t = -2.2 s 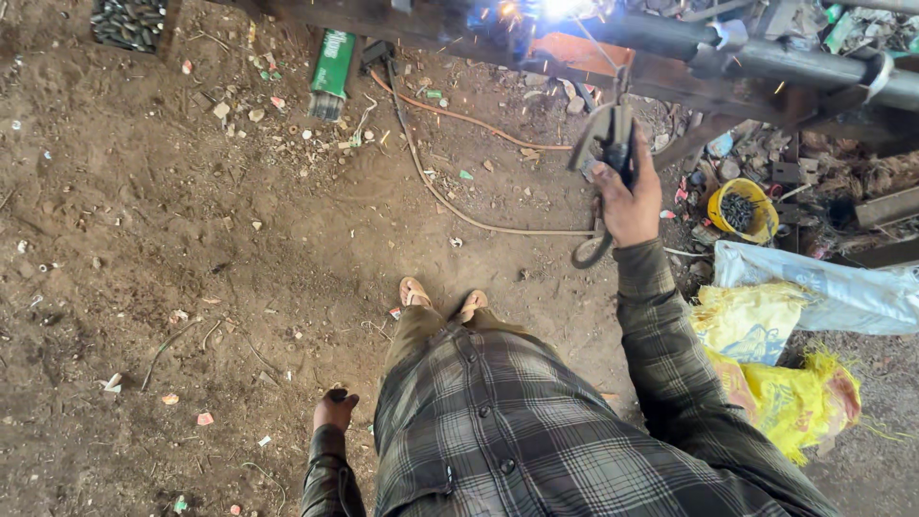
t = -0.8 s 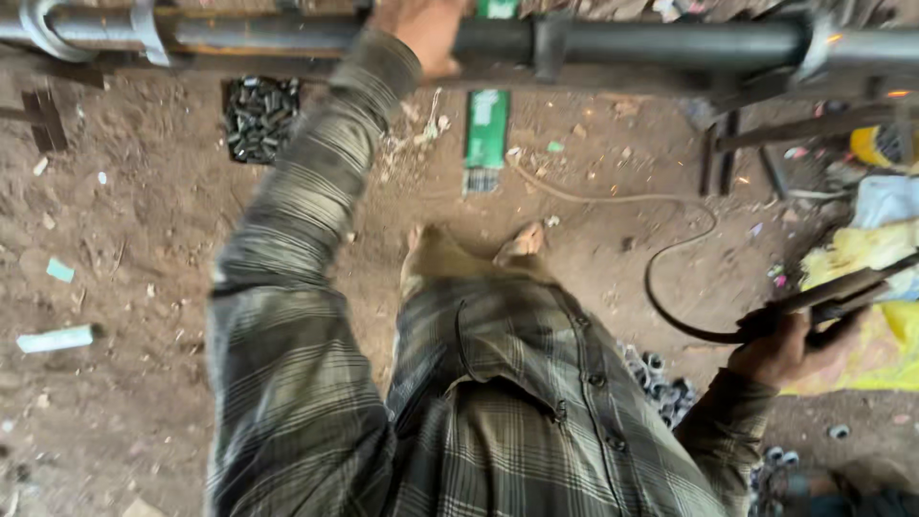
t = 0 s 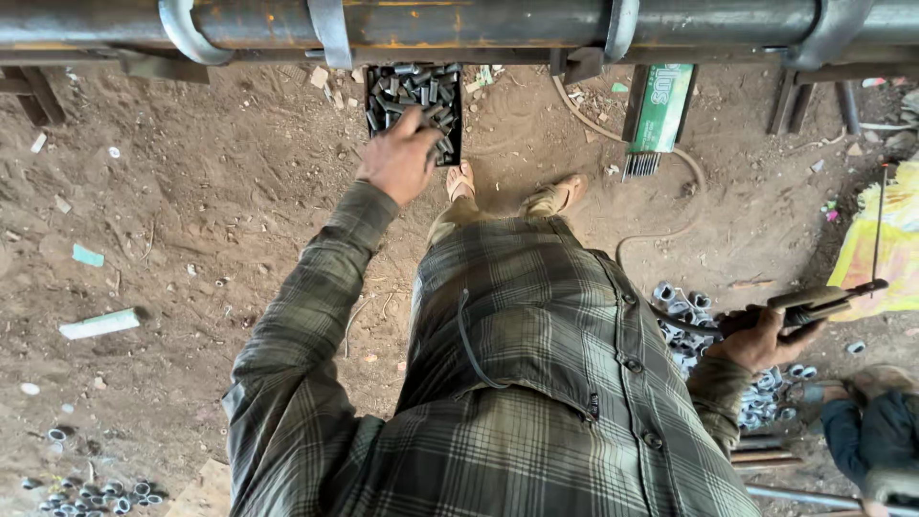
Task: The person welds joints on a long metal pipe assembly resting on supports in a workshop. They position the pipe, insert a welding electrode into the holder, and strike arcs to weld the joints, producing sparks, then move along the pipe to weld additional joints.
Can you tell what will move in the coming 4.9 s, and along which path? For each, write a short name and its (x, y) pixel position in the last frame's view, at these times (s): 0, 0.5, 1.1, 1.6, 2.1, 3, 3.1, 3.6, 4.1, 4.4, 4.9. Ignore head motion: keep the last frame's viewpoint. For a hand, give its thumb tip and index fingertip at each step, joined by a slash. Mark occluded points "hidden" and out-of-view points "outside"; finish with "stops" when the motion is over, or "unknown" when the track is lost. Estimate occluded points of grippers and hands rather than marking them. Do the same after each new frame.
welding electrode holder with cable: (787, 309) (773, 314) (805, 298) (801, 307) (775, 342) (823, 243) (825, 230) (839, 186) (838, 175) (813, 163) (785, 151)
handful of small metal pins: (428, 141) (414, 129) (740, 97) outside outside (716, 16) (690, 21) (552, 45) (545, 41) (540, 37) (495, 161)
left hand: (432, 154)/(431, 137) (431, 131)/(428, 121) (758, 119)/(774, 94) (918, 7)/outside outside (768, 18)/outside (694, 45)/outside (567, 68)/(585, 27) (558, 53)/(573, 22) (554, 46)/(568, 17) (522, 156)/(522, 133)
right hand: (782, 298)/(841, 304) (770, 301)/(822, 311) (804, 286)/(836, 291) (799, 296)/(822, 300) (771, 332)/(795, 337) (786, 265)/(858, 251) (787, 251)/(860, 234) (791, 211)/(872, 194) (787, 202)/(866, 183) (770, 191)/(843, 167) (759, 173)/(775, 143)

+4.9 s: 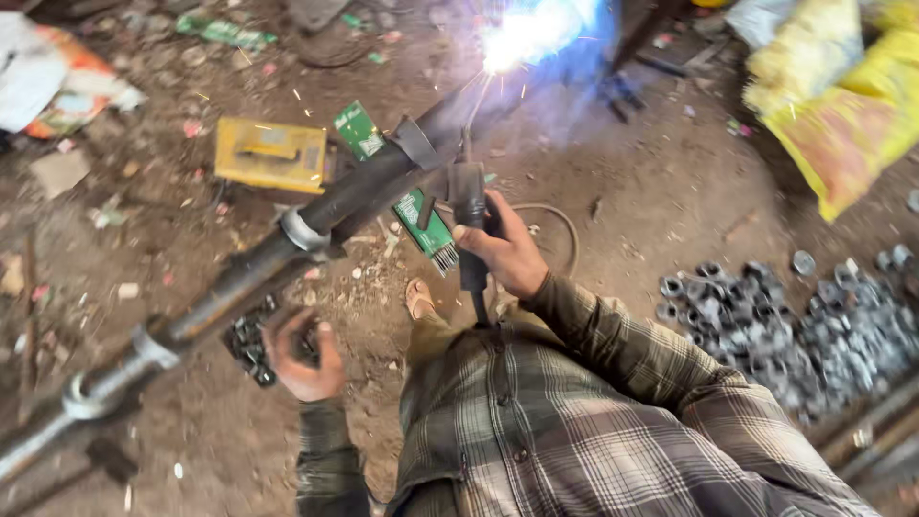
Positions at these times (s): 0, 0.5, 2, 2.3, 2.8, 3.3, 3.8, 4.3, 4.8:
welding electrode holder with cable: (468, 208) (473, 208) (488, 205) (499, 194) (524, 275) (508, 327) (467, 335) (458, 330) (442, 327)
handful of small metal pins: (304, 345) (425, 427) (435, 448) (433, 443) (349, 346) hidden hidden hidden hidden
left hand: (325, 327)/(313, 314) (438, 410)/(422, 405) (452, 426)/(436, 424) (452, 422)/(434, 418) (363, 342)/(353, 326) (332, 239)/(305, 193) (309, 264)/(278, 213) (296, 259)/(273, 208) (298, 260)/(274, 208)
right hand: (460, 234)/(464, 206) (468, 234)/(462, 208) (490, 230)/(481, 212) (505, 218)/(495, 206) (527, 292)/(518, 272) (505, 350)/(506, 337) (465, 357)/(464, 340) (455, 354)/(464, 329) (438, 354)/(452, 324)

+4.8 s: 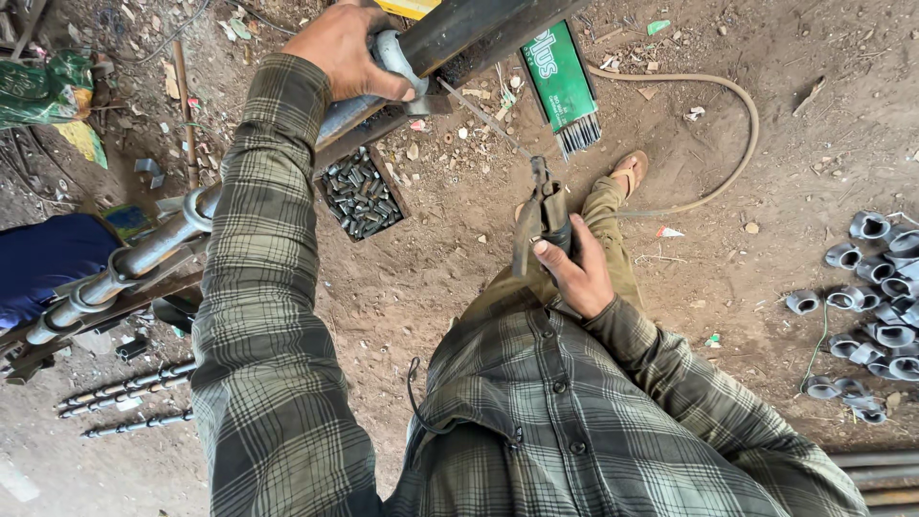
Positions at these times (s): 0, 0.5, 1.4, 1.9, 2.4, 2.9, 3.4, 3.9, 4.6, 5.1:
welding electrode holder with cable: (553, 215) (532, 218) (538, 215) (641, 8) outside outside outside (609, 88) outside (591, 22)
long steel pipe with collars: (445, 34) (445, 34) (445, 34) (454, 33) (476, 17) (476, 24) (480, 24) outside stops
handful of small metal pins: hidden hidden hidden hidden hidden hidden hidden (410, 186) (477, 375) (509, 376)
left hand: (401, 101)/(380, 25) (405, 101)/(383, 21) (418, 90)/(410, 13) (369, 136)/(331, 68) (369, 137)/(335, 85) (378, 145)/(336, 95) (378, 134)/(327, 84) (419, 174)/(390, 160) (484, 360)/(476, 362) (512, 359)/(508, 358)
right hand: (540, 247)/(566, 214) (519, 249)/(528, 236) (528, 246)/(536, 233) (638, 74)/outside outside outside outside (611, 131)/(604, 57) (561, 21)/outside (600, 68)/outside

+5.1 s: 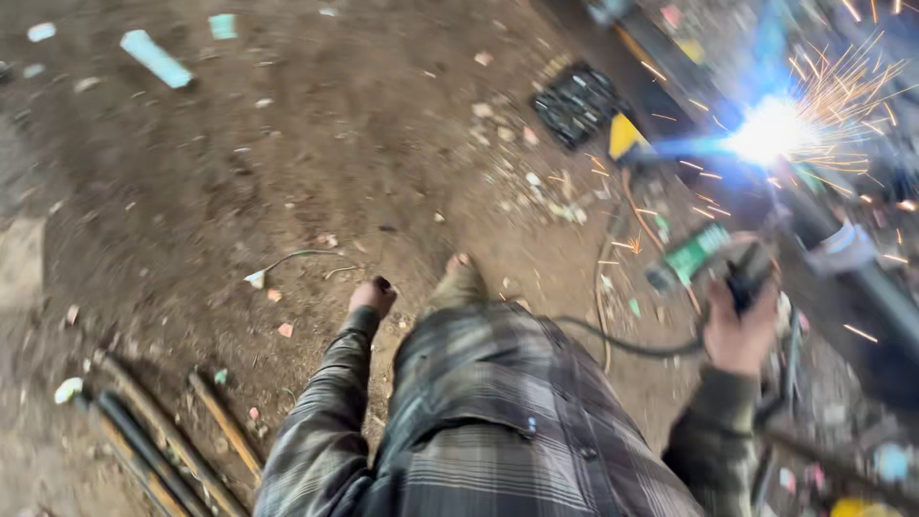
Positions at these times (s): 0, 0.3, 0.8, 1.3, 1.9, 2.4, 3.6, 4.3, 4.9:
welding electrode holder with cable: (747, 277) (690, 333) (606, 358) (603, 327) (587, 304) (522, 292) (594, 96) (594, 69) (588, 71)
long steel pipe with collars: (797, 201) (797, 201) (797, 201) (797, 201) (690, 125) (676, 124) (632, 1) stops
handful of small metal pins: (382, 286) (465, 200) (554, 107) (577, 72) (648, 86) (697, 96) outside outside (382, 32)
left hand: (404, 283)/(398, 279) (485, 203)/(477, 192) (555, 111)/(560, 106) (582, 75)/(592, 73) (669, 96)/(680, 100) (693, 108)/(702, 111) outside outside (369, 85)/(371, 79)
right hand: (717, 290)/(761, 266) (667, 333)/(718, 317) (578, 353)/(625, 355) (585, 322)/(633, 327) (568, 297)/(609, 307) (508, 275)/(537, 308) (561, 84)/(607, 112) (567, 58)/(612, 81) (573, 57)/(597, 70)

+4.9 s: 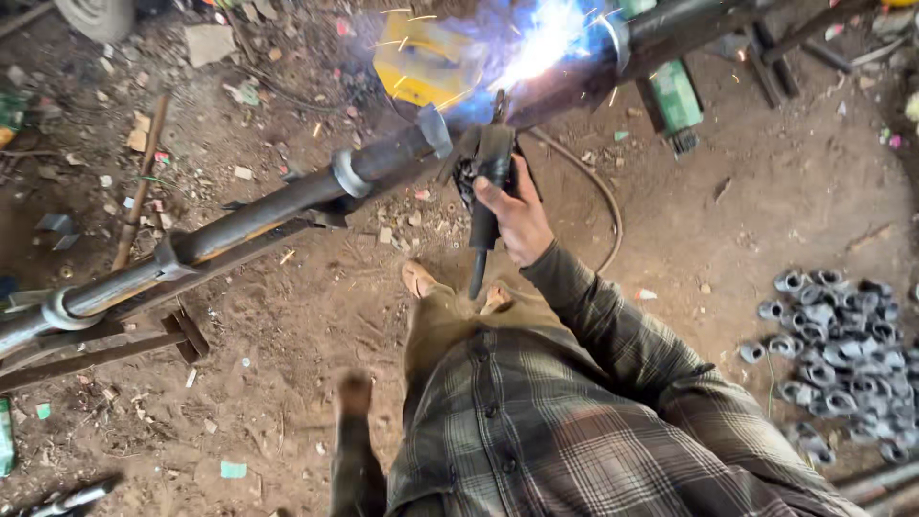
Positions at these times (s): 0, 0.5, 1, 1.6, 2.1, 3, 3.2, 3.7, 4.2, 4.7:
welding electrode holder with cable: (491, 169) (486, 174) (491, 175) (501, 172) (580, 241) (510, 337) (499, 343) (471, 325) (435, 312) (412, 296)
handful of small metal pins: (355, 348) (386, 415) (374, 402) (390, 390) hidden hidden hidden hidden hidden hidden
left hand: (378, 363)/(371, 359) (406, 396)/(401, 394) (393, 387)/(387, 385) (411, 372)/(402, 366) (425, 178)/(396, 120) (366, 205)/(361, 153) (343, 220)/(331, 155) (315, 221)/(298, 166) (321, 226)/(292, 164) (322, 218)/(297, 157)
right hand: (480, 184)/(486, 158) (475, 190)/(481, 163) (481, 191)/(483, 166) (496, 195)/(500, 163) (579, 256)/(570, 242) (514, 353)/(504, 344) (504, 360)/(497, 349) (478, 337)/(472, 333) (442, 328)/(436, 324) (418, 313)/(407, 308)

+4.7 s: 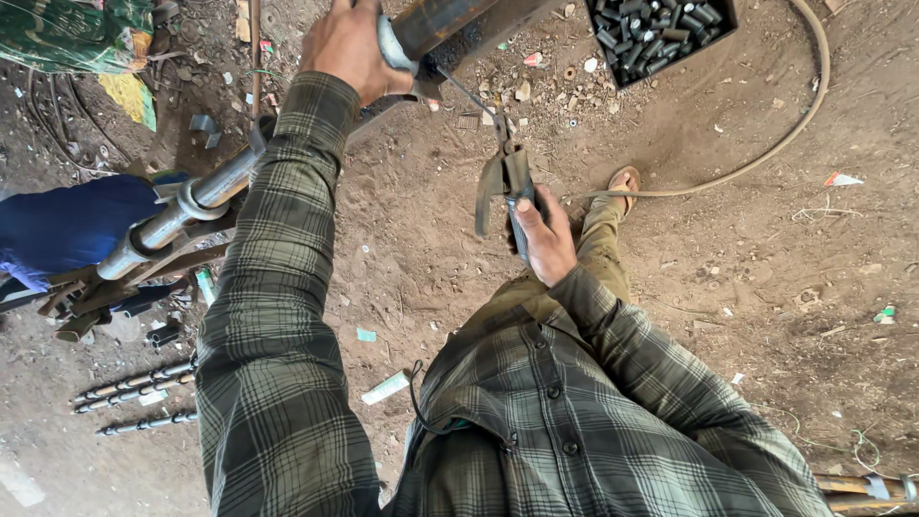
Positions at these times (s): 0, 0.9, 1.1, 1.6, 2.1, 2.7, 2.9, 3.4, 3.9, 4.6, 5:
welding electrode holder with cable: (518, 182) (478, 181) (478, 181) (479, 181) (512, 173) outside outside outside outside (555, 94) (533, 79)
left hand: (408, 86)/(372, 3) (408, 73)/(377, 13) (406, 69)/(375, 21) (419, 73)/(384, 19) (421, 60)/(396, 4) (428, 169)/(397, 150) (498, 298)/(475, 287) (639, 175)/(626, 138) outside (662, 334)/(663, 283) (476, 287)/(480, 257)
right hand: (526, 203)/(513, 197) (480, 202)/(474, 193) (480, 204)/(473, 192) (481, 204)/(474, 192) (512, 194)/(512, 174) outside outside outside outside (552, 114)/(561, 55) (538, 120)/(544, 53)

